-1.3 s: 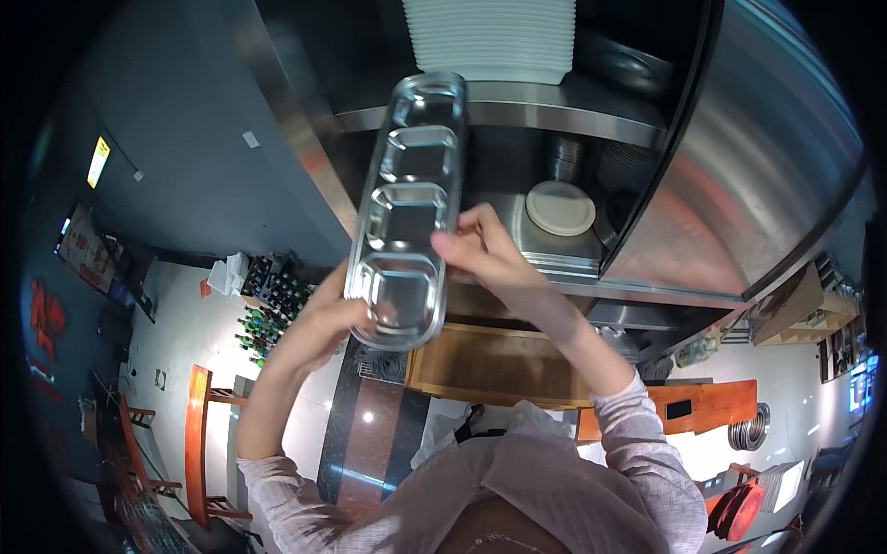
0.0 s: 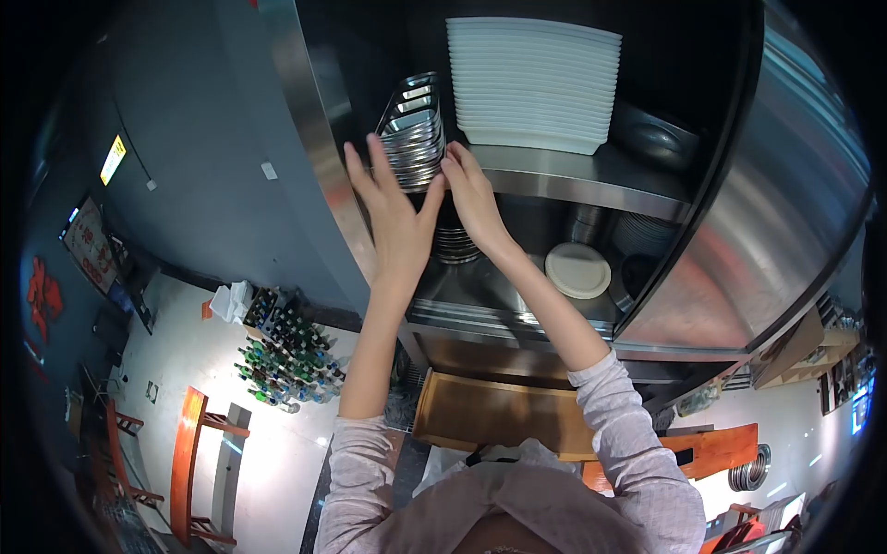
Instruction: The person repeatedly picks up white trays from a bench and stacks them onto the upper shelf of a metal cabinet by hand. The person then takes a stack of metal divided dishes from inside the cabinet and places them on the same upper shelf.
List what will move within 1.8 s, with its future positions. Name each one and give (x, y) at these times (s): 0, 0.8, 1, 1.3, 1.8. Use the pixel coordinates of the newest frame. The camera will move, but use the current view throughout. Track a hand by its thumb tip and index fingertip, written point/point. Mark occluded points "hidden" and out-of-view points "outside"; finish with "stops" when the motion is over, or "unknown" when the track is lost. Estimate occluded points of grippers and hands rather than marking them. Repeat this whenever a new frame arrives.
stack of metal divided dishes: (414, 133) (413, 98) (416, 97) (411, 97) (406, 90)
left hand: (437, 178)/(368, 138) (417, 128)/(394, 90) (407, 130)/(393, 88) stops
right hand: (446, 158)/(458, 143) (451, 169)/(456, 143) (440, 153)/(440, 140) (407, 105)/(395, 116) (395, 112)/(386, 118)

